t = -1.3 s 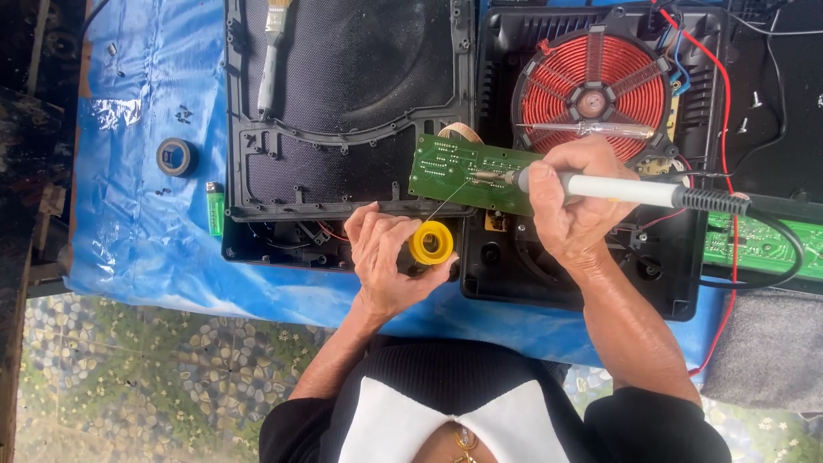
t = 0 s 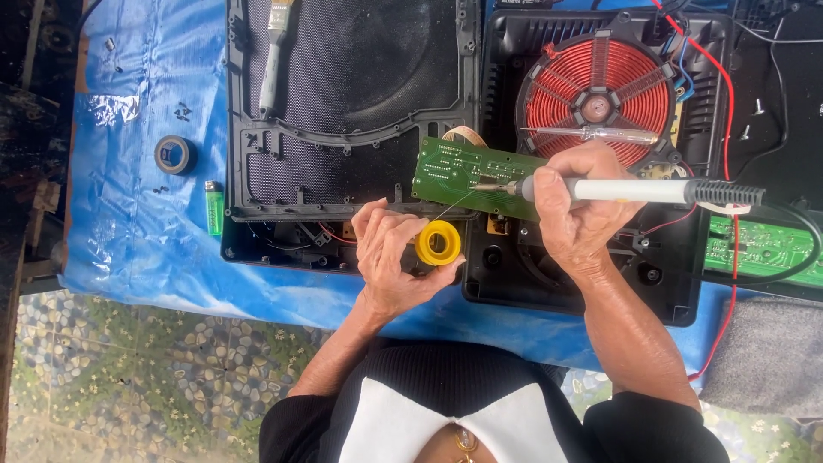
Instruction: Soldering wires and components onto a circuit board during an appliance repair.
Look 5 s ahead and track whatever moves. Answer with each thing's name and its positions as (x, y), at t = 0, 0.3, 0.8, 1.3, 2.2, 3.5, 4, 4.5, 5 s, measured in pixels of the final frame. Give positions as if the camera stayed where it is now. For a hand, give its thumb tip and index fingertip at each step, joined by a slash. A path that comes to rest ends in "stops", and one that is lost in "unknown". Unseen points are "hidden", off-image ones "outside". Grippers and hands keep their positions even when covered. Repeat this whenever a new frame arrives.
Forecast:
white and gray soldering iron: (617, 190) (614, 193) (616, 190) (607, 186) (605, 189) (594, 195) (600, 202) stops
right hand: (543, 166)/(549, 179) (542, 167)/(548, 180) (541, 168)/(544, 177) (531, 165)/(536, 174) (534, 166)/(536, 175) (518, 171)/(526, 179) (525, 175)/(527, 182) (529, 176)/(530, 181) (520, 178)/(521, 186)

